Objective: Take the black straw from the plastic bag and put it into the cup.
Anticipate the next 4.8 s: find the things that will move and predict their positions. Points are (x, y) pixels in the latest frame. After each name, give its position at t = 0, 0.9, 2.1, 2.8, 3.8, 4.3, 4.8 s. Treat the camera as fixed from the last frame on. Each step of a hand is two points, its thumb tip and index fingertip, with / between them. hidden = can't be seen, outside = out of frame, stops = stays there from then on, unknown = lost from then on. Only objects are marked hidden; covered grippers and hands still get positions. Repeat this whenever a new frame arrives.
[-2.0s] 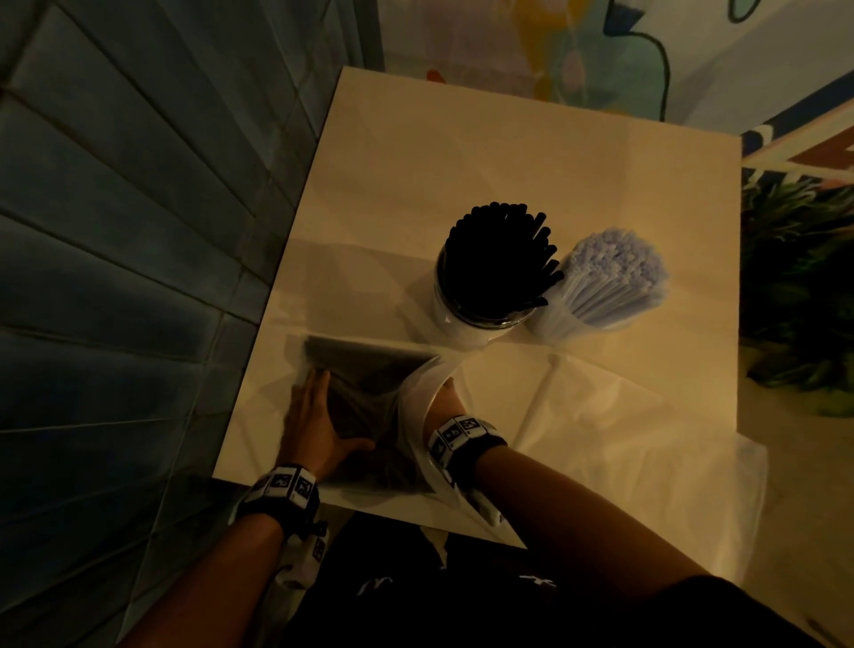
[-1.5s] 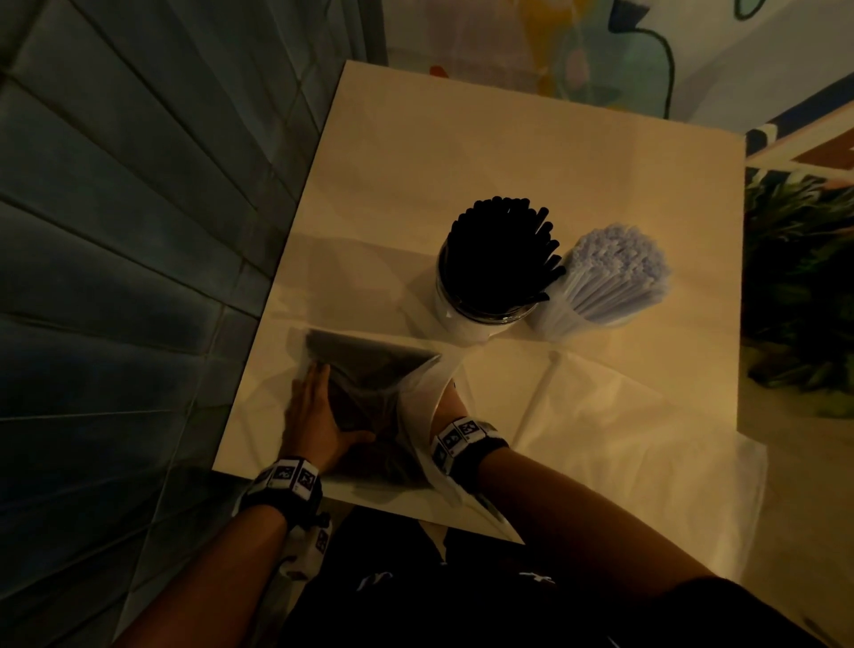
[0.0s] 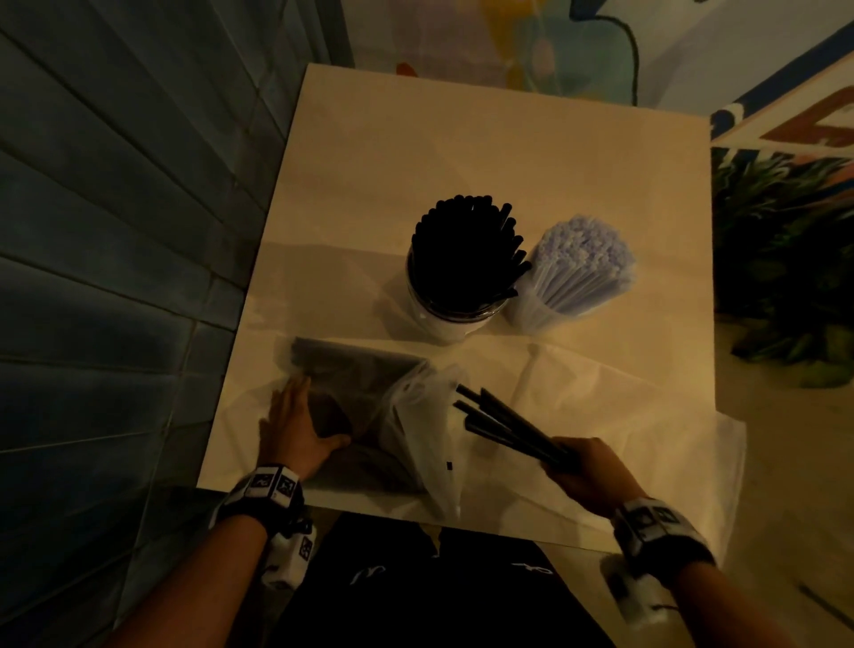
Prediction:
clear plastic bag of black straws: (378, 418) (425, 403) (425, 403) (425, 403) (356, 420) (370, 417) (382, 415)
bunch of black straws: (518, 430) (469, 329) (531, 200) hidden hidden hidden hidden
left hand: (347, 435)/(302, 377) (444, 298)/(455, 286) (485, 308)/(430, 243) (382, 362)/(326, 305) (352, 476)/(302, 400) unknown
right hand: (543, 467)/(542, 470) (430, 361)/(436, 361) (495, 179)/(504, 161) (476, 356)/(487, 379) (383, 430)/(388, 418) unknown

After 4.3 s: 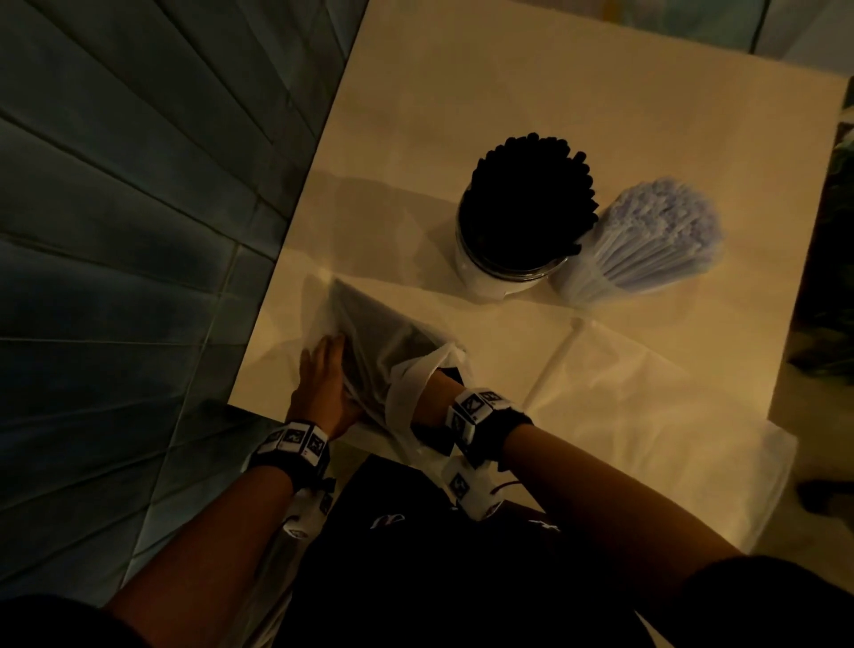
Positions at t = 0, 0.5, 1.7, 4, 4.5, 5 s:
clear plastic bag of black straws: (397, 366) (409, 366) (470, 377) (405, 364) (402, 363) (412, 363)

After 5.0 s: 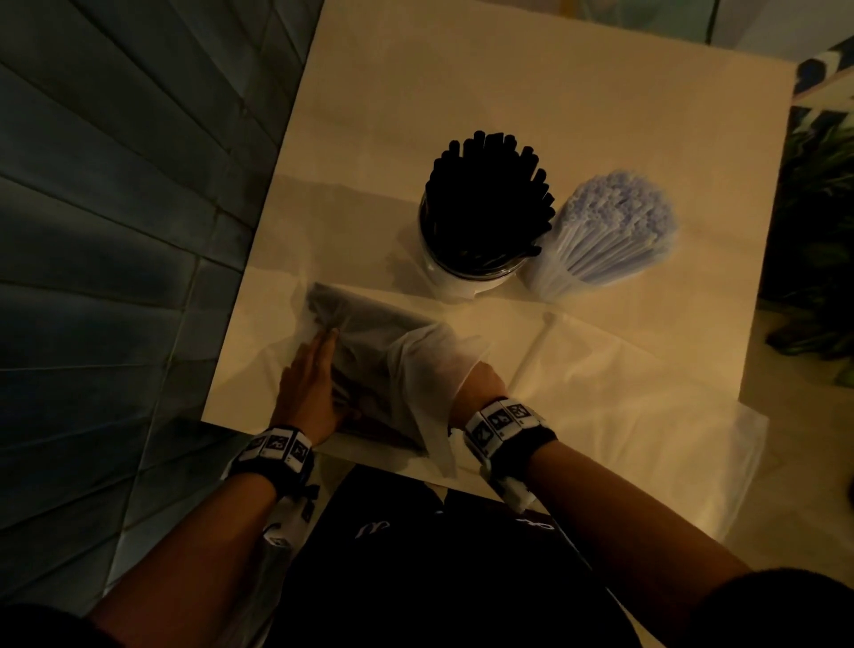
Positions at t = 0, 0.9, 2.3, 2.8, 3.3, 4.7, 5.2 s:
clear plastic bag of black straws: (387, 367) (412, 375) (412, 375) (412, 375) (412, 375) (383, 365) (384, 363)
left hand: (348, 406)/(329, 332) (469, 319)/(460, 273) unknown
right hand: (498, 374)/(473, 398) (484, 381)/(491, 380) unknown

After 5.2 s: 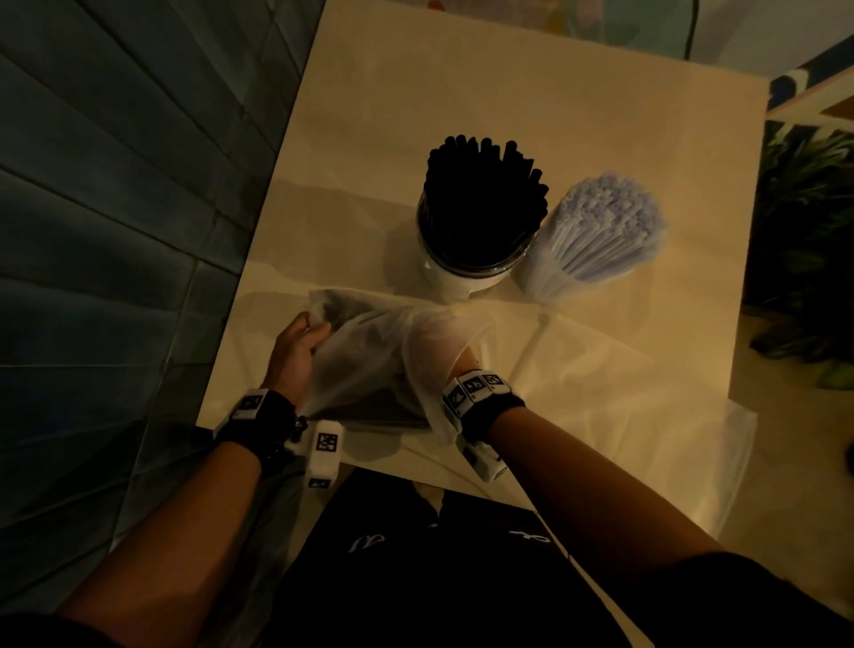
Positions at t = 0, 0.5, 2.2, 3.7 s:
left hand: (330, 322)/(341, 318) (312, 317)/(308, 329) (489, 253)/(424, 187) (485, 252)/(431, 179)

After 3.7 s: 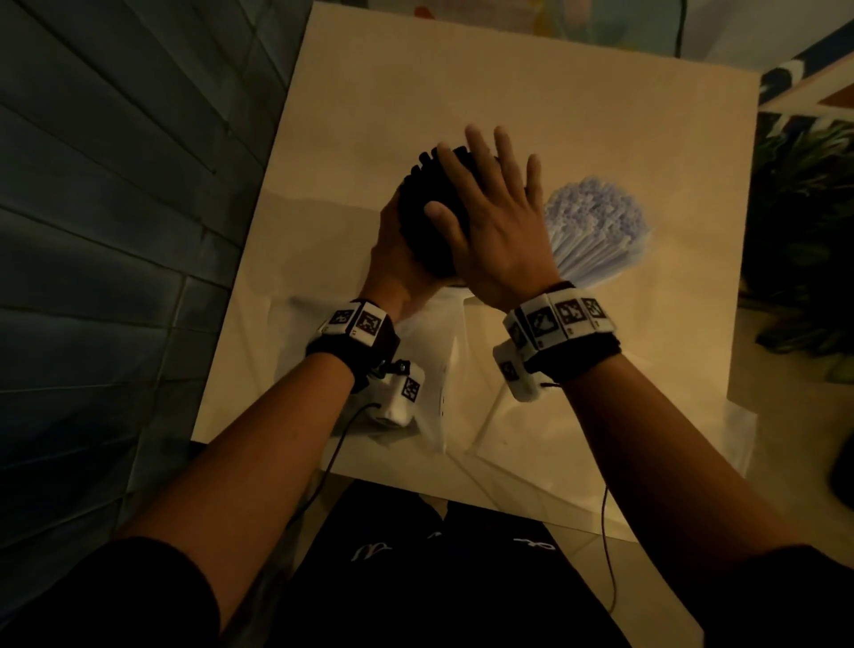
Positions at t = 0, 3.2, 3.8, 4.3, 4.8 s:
clear plastic bag of black straws: (374, 367) (363, 392) (359, 387) (341, 384) (363, 398)
bunch of black straws: hidden hidden (489, 398) (520, 397) (559, 431)
left hand: (468, 262)/(413, 188) (282, 352)/(284, 364) (273, 355)/(277, 365) (251, 353)/(234, 350) (487, 355)/(497, 366)
right hand: (433, 201)/(447, 147) (421, 407)/(422, 386) (418, 403)/(425, 396) (544, 428)/(545, 427) (442, 410)/(432, 406)

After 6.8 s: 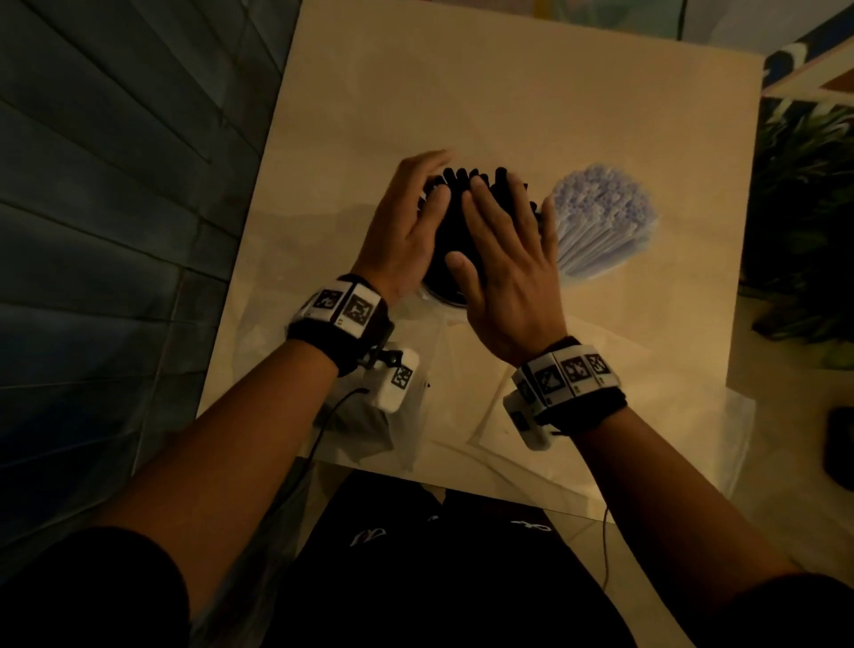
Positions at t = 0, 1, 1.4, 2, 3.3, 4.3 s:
clear plastic bag of black straws: (354, 387) (347, 386) (348, 382) (345, 369) (373, 386) (373, 386)
bunch of black straws: hidden hidden hidden (519, 373) (602, 190) hidden
left hand: (442, 189)/(451, 158) (285, 396)/(264, 368) (267, 383)/(263, 357) (254, 352)/(231, 328) (512, 291)/(492, 185) (467, 317)/(429, 190)
right hand: (455, 251)/(470, 196) (368, 401)/(373, 365) (381, 403)/(383, 377) (548, 400)/(547, 399) (546, 144)/(548, 191) (462, 252)/(488, 187)

